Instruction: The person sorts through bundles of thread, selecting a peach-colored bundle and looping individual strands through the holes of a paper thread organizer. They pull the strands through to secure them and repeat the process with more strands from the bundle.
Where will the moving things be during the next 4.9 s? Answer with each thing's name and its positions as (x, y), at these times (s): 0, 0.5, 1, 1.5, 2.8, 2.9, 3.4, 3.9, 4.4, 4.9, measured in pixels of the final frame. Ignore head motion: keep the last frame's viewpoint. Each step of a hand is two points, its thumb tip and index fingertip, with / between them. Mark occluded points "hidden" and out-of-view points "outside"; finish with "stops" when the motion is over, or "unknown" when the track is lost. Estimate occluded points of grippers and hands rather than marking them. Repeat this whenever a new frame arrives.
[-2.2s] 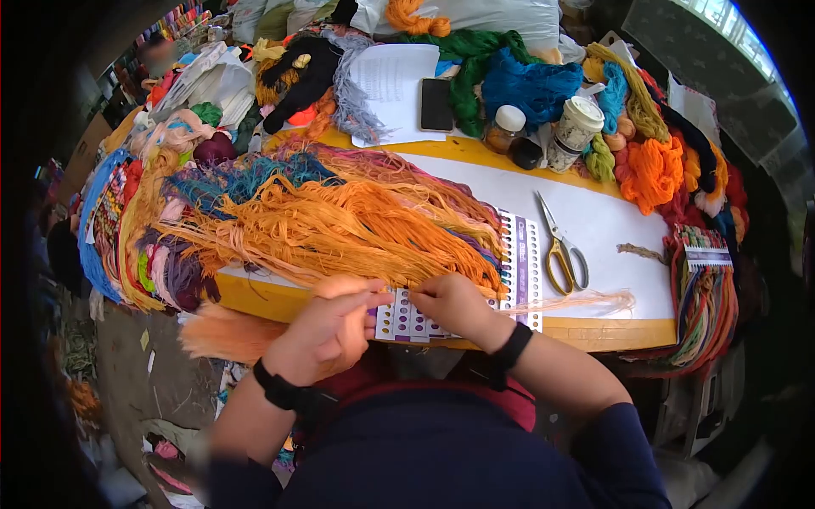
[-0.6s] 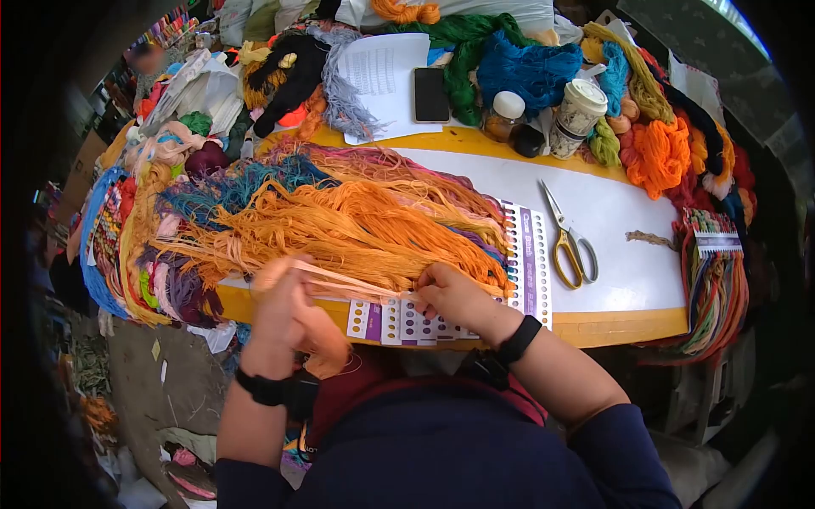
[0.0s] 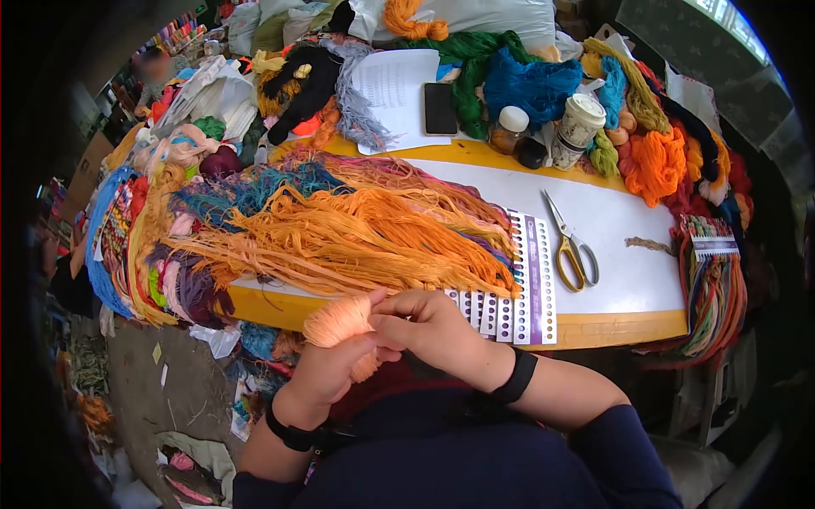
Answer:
peach thread bundle: (341, 323) (340, 324) (349, 325) (343, 323) (271, 346) (256, 354) (386, 310) (389, 292) (393, 279) (333, 318)
peach thread strand: hidden hidden hidden hidden (489, 309) (536, 295) (572, 305) (574, 301) (548, 302) (379, 283)
left hand: (376, 334)/(383, 294) (370, 334)/(381, 299) (383, 333)/(392, 297) (376, 323)/(386, 299) (198, 311)/(204, 306) (180, 324)/(182, 317) (414, 290)/(423, 290) (437, 294)/(432, 284) (437, 280)/(433, 269) (318, 262)/(323, 253)
right hand: (378, 324)/(372, 327) (385, 322)/(377, 322) (384, 326)/(378, 327) (390, 320)/(384, 323) (637, 232)/(634, 238) (698, 216)/(694, 216) (447, 298)/(448, 305) (446, 291)/(447, 306) (450, 288)/(448, 291) (447, 294)/(445, 293)

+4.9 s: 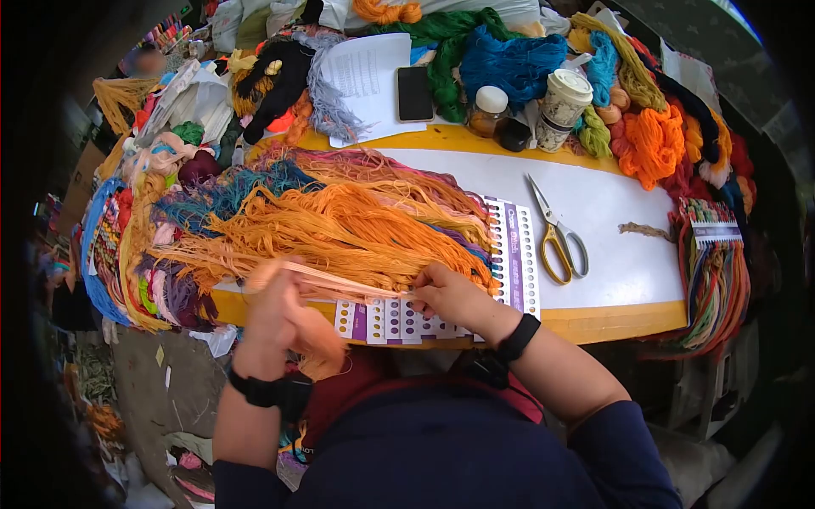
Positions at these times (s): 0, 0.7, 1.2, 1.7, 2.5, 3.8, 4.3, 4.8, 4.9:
peach thread bundle: (303, 321) (315, 333) (309, 332) (315, 334) (254, 346) (374, 288) (364, 282) (375, 285) (372, 285)
peach thread strand: hidden hidden hidden hidden (487, 314) (571, 287) (563, 288) (558, 296) (555, 295)
left hand: (284, 266)/(291, 256) (352, 343)/(361, 299) (343, 344)/(356, 308) (352, 343)/(362, 305) (175, 317)/(180, 313) (422, 287)/(420, 282) (414, 288)/(410, 278) (424, 284)/(424, 270) (422, 284)/(423, 267)
right hand: (419, 292)/(418, 290) (353, 335)/(348, 333) (362, 335)/(354, 334) (358, 334)/(352, 335) (656, 230)/(654, 246) (436, 288)/(436, 303) (434, 288)/(436, 293) (443, 286)/(439, 284) (442, 286)/(436, 285)

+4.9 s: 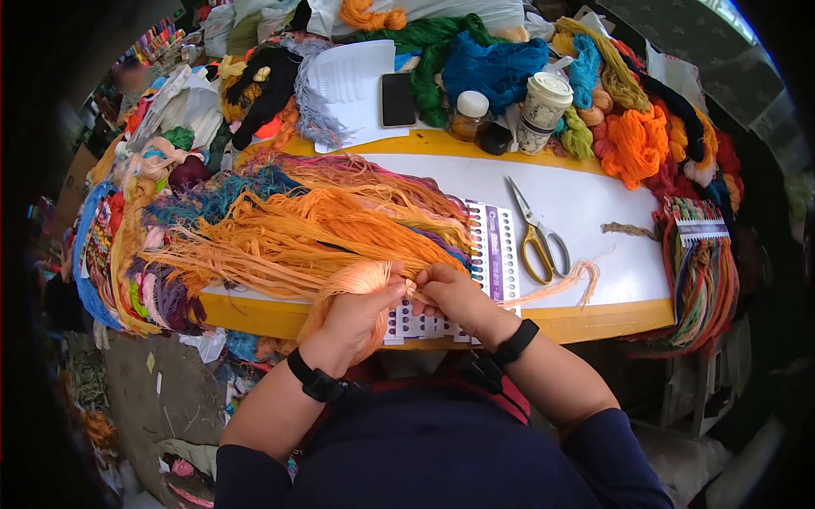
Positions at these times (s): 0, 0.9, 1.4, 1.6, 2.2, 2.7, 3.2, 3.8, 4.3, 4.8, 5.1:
peach thread bundle: (354, 285) (246, 304) (313, 323) (317, 327) (320, 326) (279, 339) (279, 332) (368, 290) (355, 283) (371, 289) (300, 314)
peach thread strand: (535, 294) (304, 267) hidden hidden hidden hidden hidden hidden hidden hidden hidden
peach thread strand: hidden hidden hidden hidden hidden (388, 335) (602, 304) (560, 307) (559, 311) (439, 299) (357, 275)
left hand: (402, 284)/(404, 267) (219, 244)/(229, 235) (347, 332)/(358, 291) (353, 339)/(365, 296) (356, 334)/(368, 298) (235, 298)/(251, 293) (280, 291)/(295, 284) (418, 288)/(417, 283) (410, 286)/(405, 276) (417, 295)/(418, 272) (283, 248)/(291, 239)
right hand: (423, 286)/(417, 286) (418, 293)/(418, 291) (353, 326)/(347, 327) (357, 325)/(352, 329) (358, 325)/(355, 325) (512, 270)/(502, 273) (523, 264)/(519, 260) (435, 288)/(436, 306) (434, 288)/(434, 293) (439, 279)/(435, 284) (437, 290)/(436, 291)

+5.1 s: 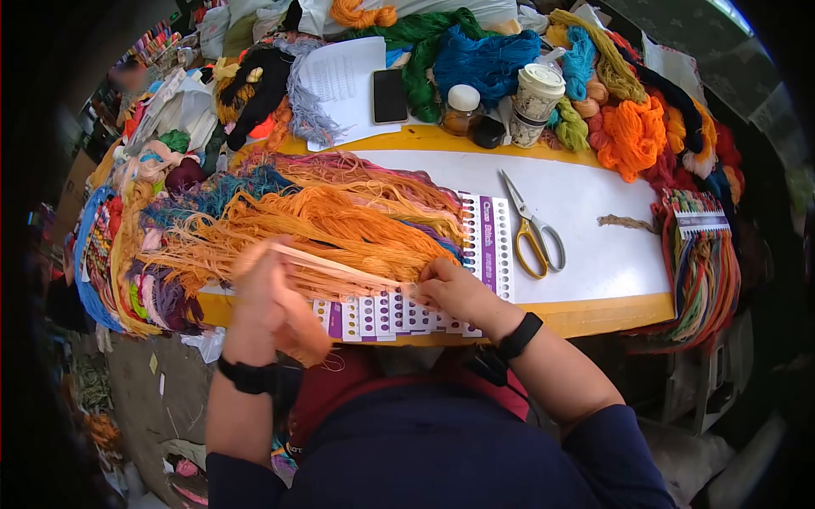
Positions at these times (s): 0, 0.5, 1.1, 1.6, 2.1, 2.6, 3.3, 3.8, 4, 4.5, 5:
peach thread bundle: (290, 312) (301, 317) (297, 327) (305, 326) (308, 326) (298, 324) (247, 340) (274, 321) (365, 299) (372, 293) (367, 282)
peach thread strand: hidden hidden hidden hidden hidden hidden (409, 327) (606, 277) (565, 273) stops
left hand: (273, 246)/(280, 237) (326, 323)/(344, 294) (328, 336)/(346, 307) (339, 337)/(351, 297) (344, 338)/(359, 300) (333, 319)/(347, 310) (176, 307)/(184, 300) (294, 282)/(314, 275) (393, 274)/(405, 272) (407, 273)/(412, 277) (422, 291)/(421, 280)
right hand: (427, 286)/(426, 286) (360, 316)/(353, 311) (348, 324)/(341, 327) (342, 330)/(336, 329) (344, 329)/(340, 330) (349, 328)/(343, 328) (560, 244)/(555, 248) (495, 274)/(493, 266) (436, 291)/(437, 297) (434, 284)/(435, 298) (433, 282)/(438, 296)

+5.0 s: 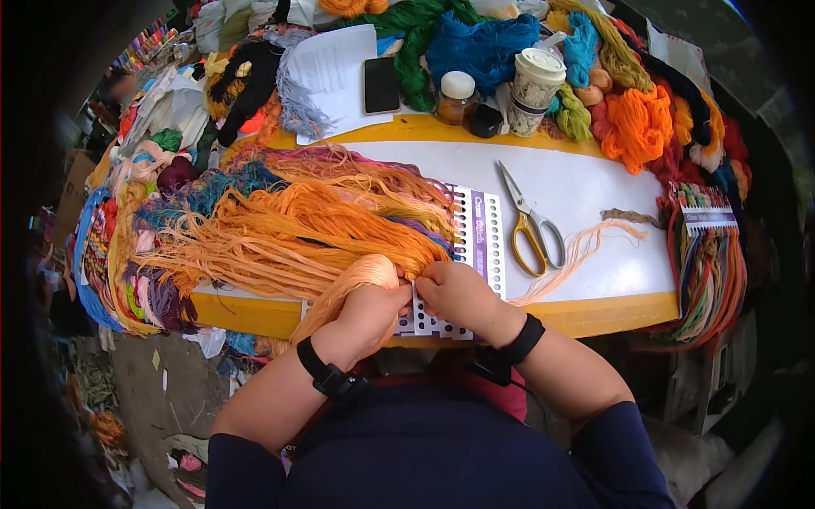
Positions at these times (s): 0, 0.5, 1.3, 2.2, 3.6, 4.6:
peach thread bundle: (354, 282) (360, 279) (261, 305) (290, 335) (234, 351) (372, 278)
peach thread strand: (560, 271) (561, 285) (333, 279) hidden hidden hidden
peach thread strand: hidden hidden hidden hidden (555, 322) (578, 297)
left hand: (411, 292)/(411, 279) (418, 281)/(420, 265) (256, 275)/(270, 258) (323, 345)/(341, 302) (194, 310)/(195, 288) (427, 277)/(426, 274)
right hand: (422, 283)/(428, 296) (439, 278)/(432, 280) (405, 298)/(404, 294) (336, 328)/(332, 332) (683, 223)/(681, 220) (446, 278)/(445, 294)

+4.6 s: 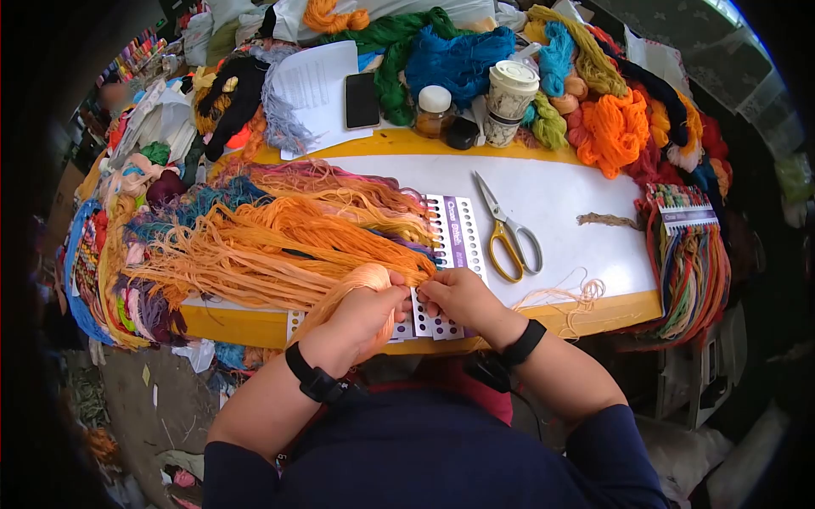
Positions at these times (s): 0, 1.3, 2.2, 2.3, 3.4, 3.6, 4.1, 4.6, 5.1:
peach thread bundle: (354, 288) (325, 300) (293, 342) (296, 345) (291, 339) (288, 337) (262, 356) (218, 364) (375, 316)
peach thread strand: (554, 299) (378, 281) hidden hidden hidden hidden hidden hidden hidden
peach thread strand: hidden hidden hidden hidden hidden hidden (325, 339) (597, 297) (565, 274)
left hand: (406, 285)/(406, 282) (346, 266)/(352, 258) (331, 351)/(340, 305) (341, 358)/(347, 311) (329, 351)/(341, 310) (324, 345)/(338, 311) (236, 316)/(253, 308) (174, 317)/(182, 305) (408, 287)/(418, 291)
right hand: (425, 286)/(425, 301) (427, 290)/(426, 290) (329, 341)/(324, 344) (330, 344)/(325, 351) (328, 341)/(325, 342) (333, 336)/(331, 337) (388, 298)/(380, 301) (661, 226)/(658, 226) (438, 295)/(441, 309)

